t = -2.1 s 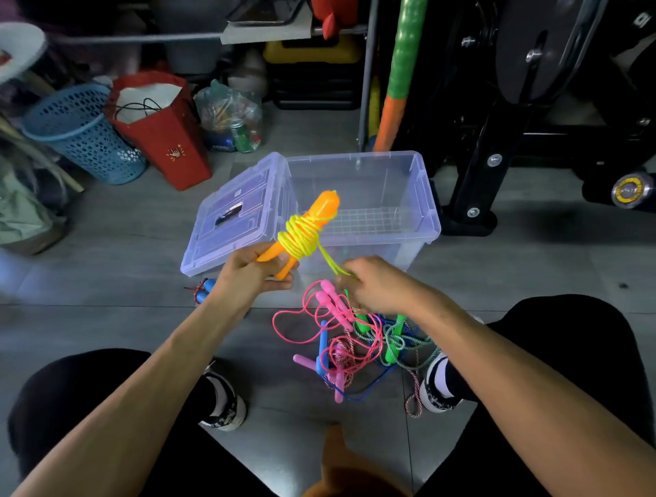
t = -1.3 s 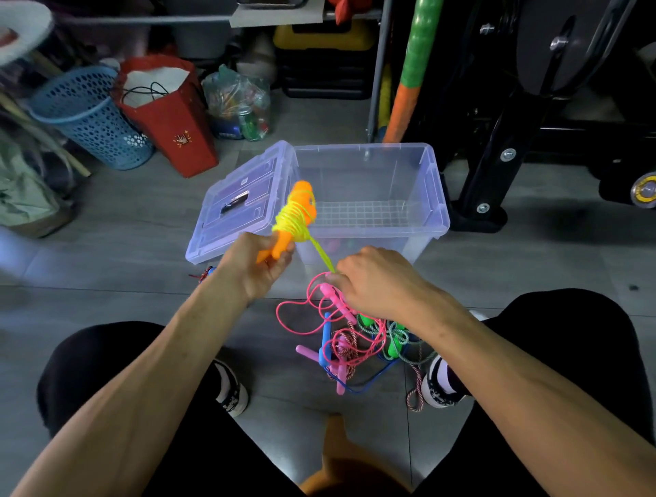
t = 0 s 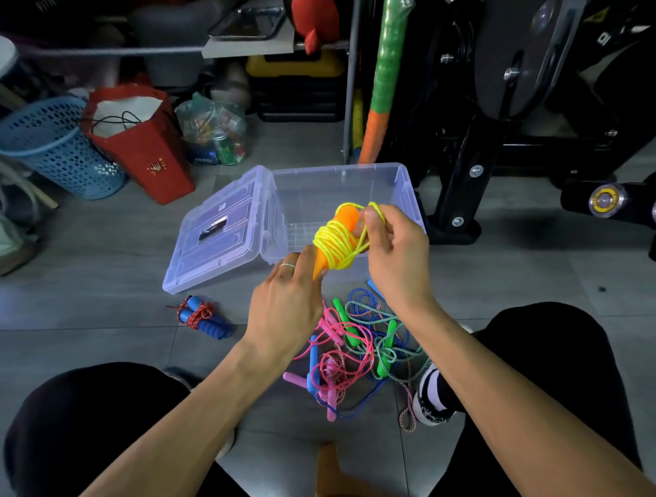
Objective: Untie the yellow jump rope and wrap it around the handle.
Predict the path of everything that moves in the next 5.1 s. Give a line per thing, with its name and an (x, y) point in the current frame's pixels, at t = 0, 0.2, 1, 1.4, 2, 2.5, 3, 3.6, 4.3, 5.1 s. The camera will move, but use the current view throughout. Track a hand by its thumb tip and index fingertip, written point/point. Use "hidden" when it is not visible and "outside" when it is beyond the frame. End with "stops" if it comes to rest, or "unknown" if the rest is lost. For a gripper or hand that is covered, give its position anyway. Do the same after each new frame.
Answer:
yellow jump rope with orange handles: (335, 242) (328, 238) (332, 236) (329, 241) (326, 239) (330, 243) (315, 243) (319, 247) (325, 249) (324, 260)
left hand: (318, 274)/(308, 256) (310, 268)/(299, 253) (317, 259)/(306, 248) (308, 270)/(300, 251) (293, 278)/(301, 250) (305, 287)/(308, 264) (312, 246)/(320, 251) (316, 244)/(321, 250) (325, 244)/(328, 253) (318, 248)/(322, 252)
right hand: (372, 210)/(363, 227) (373, 217)/(350, 219) (359, 221)/(367, 216) (347, 234)/(354, 250) (343, 252)/(362, 268) (346, 250)/(360, 266) (336, 257)/(338, 254) (336, 251)/(330, 237) (350, 257)/(349, 250) (333, 269)/(321, 268)

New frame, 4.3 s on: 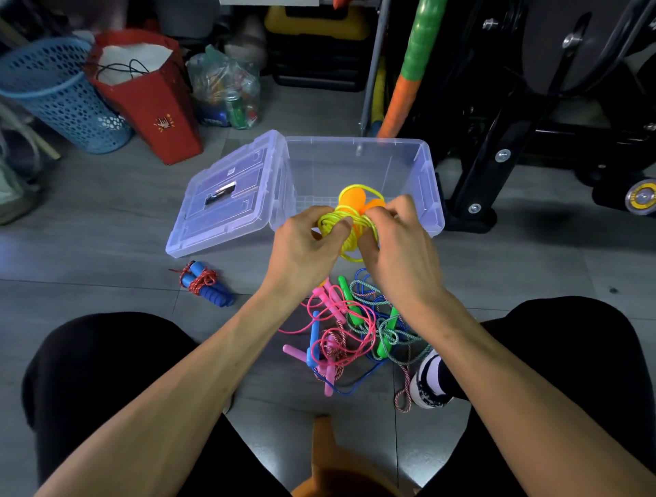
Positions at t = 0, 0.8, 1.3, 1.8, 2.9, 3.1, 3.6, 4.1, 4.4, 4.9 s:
yellow jump rope with orange handles: (344, 222) (343, 233) (343, 231) (343, 235) (342, 240) (341, 242) (336, 235) (333, 227) (333, 241) (337, 254)
left hand: (345, 216)/(348, 227) (338, 220)/(342, 225) (337, 217)/(337, 227) (336, 219)/(335, 233) (334, 221)/(340, 238) (332, 222)/(337, 241) (324, 217)/(330, 233) (327, 211)/(327, 219) (324, 221)/(326, 214) (325, 235)/(336, 213)
right hand: (371, 233)/(370, 226) (351, 244)/(340, 241) (362, 235)/(360, 229) (364, 239)/(361, 241) (344, 258)/(352, 252) (351, 253)/(353, 254) (346, 250)/(340, 242) (338, 230)/(335, 232) (342, 243)/(335, 244) (356, 259)/(352, 255)

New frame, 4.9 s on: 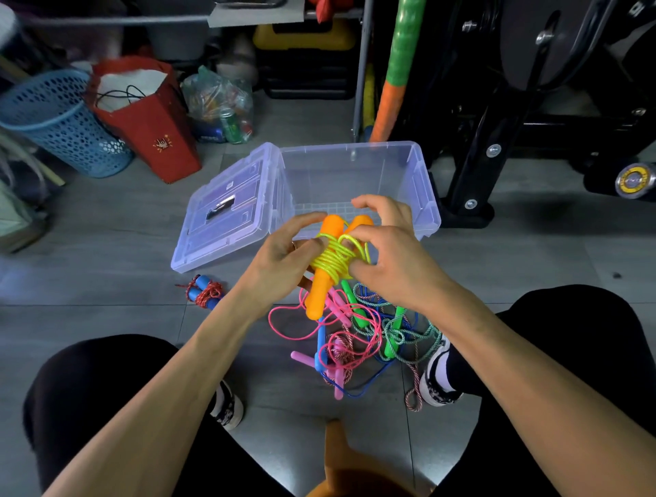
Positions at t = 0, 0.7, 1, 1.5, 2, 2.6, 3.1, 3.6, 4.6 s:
yellow jump rope with orange handles: (334, 257) (337, 265) (337, 263) (339, 257) (330, 259) (317, 261) (314, 251) (301, 268) (190, 319)
left hand: (321, 240)/(331, 218) (327, 240)/(336, 231) (327, 239)/(334, 230) (324, 234)/(328, 227) (313, 236)/(318, 222) (318, 234)/(326, 254) (309, 227)/(314, 243) (304, 264)/(301, 265) (214, 329)/(211, 331)
right hand: (353, 260)/(349, 256) (335, 273)/(342, 263) (345, 256)/(346, 260) (352, 236)/(361, 222) (339, 245)/(346, 247) (328, 252)/(337, 267) (331, 260)/(348, 270) (317, 248)/(318, 255) (247, 309)/(241, 311)

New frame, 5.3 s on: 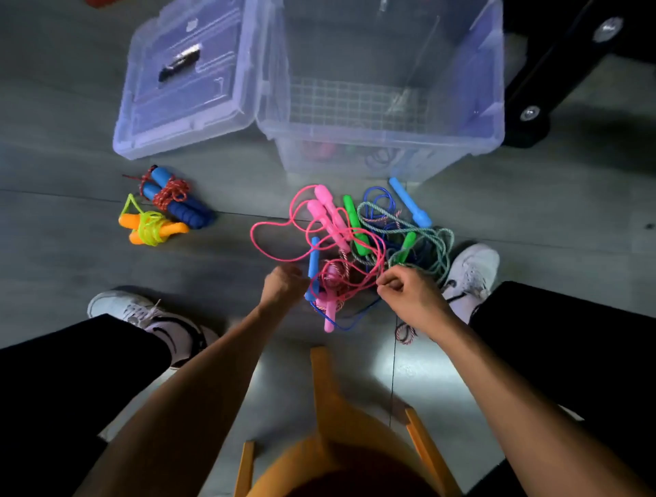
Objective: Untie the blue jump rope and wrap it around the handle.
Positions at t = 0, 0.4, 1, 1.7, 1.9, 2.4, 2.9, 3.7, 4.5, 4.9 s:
blue jump rope with light blue handles: (359, 246) (326, 271) (330, 261) (278, 155) (251, 138) (173, 37) (366, 66) (412, 111) (414, 104) (358, 106)
left hand: (305, 278)/(304, 283) (328, 269)/(314, 267) (321, 267)/(309, 249) (277, 175)/(260, 210) (281, 138)/(265, 180) outside (377, 81)/(376, 95) (423, 127)/(407, 149) (434, 121)/(420, 162) (334, 123)/(337, 135)
right hand: (381, 290)/(377, 288) (400, 300)/(396, 297) (366, 289)/(358, 295) (423, 196)/(413, 226) (394, 194)/(374, 216) (411, 181)/(422, 212) (408, 149)/(430, 187) (445, 152)/(442, 178) (434, 136)/(442, 168) (483, 115)/(480, 168)

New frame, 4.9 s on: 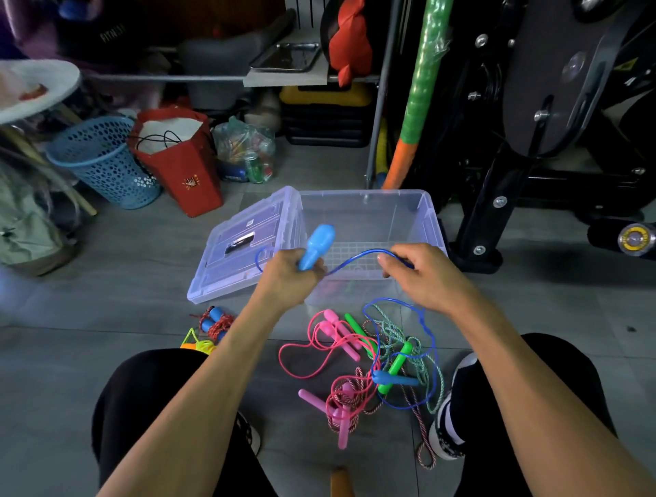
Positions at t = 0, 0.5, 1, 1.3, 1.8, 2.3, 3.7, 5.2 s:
blue jump rope with light blue handles: (328, 257) (335, 252) (304, 250) (346, 268) (345, 268) (328, 262) (335, 259) (314, 250)
green-handled braided jump rope: (397, 358) (397, 358) (397, 358) (397, 358) (397, 358) (397, 358) (397, 358) (393, 331)
left hand: (319, 265)/(321, 270) (340, 247)/(334, 259) (303, 241)/(303, 250) (351, 271)/(347, 281) (348, 267)/(340, 278) (326, 263)/(334, 261) (346, 244)/(339, 266) (321, 224)/(311, 242)
right hand: (382, 256)/(391, 278) (362, 270)/(366, 287) (381, 266)/(380, 281) (363, 276)/(364, 290) (371, 271)/(370, 288) (369, 261)/(366, 278) (360, 262)/(360, 277) (362, 274)/(371, 290)

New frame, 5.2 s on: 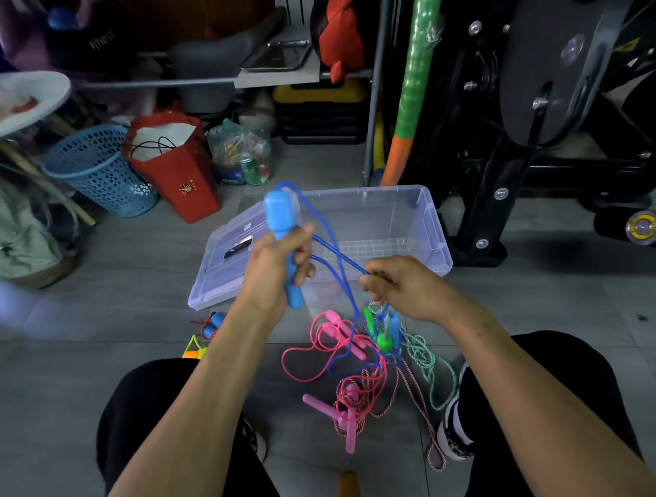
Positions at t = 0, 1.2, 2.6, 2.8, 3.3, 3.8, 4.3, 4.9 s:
blue jump rope with light blue handles: (308, 254) (339, 275) (322, 275) (319, 281) (331, 275) (350, 284) (355, 285) (352, 301)
green-handled braided jump rope: (391, 338) (379, 335) (382, 322) (381, 318) (399, 312) (402, 330) (408, 325) (412, 335)
left hand: (313, 228)/(303, 247) (352, 269)/(335, 292) (330, 247)/(322, 265) (316, 247)/(311, 259) (314, 250)/(310, 263) (349, 265)/(346, 282) (362, 274)/(362, 282) (322, 281)/(312, 290)
right hand: (360, 277)/(370, 292) (355, 277)/(360, 289) (364, 299)/(375, 301) (370, 301)/(371, 291) (408, 269)/(398, 265) (409, 251)/(405, 258) (403, 256)/(409, 259) (418, 254)/(416, 261)

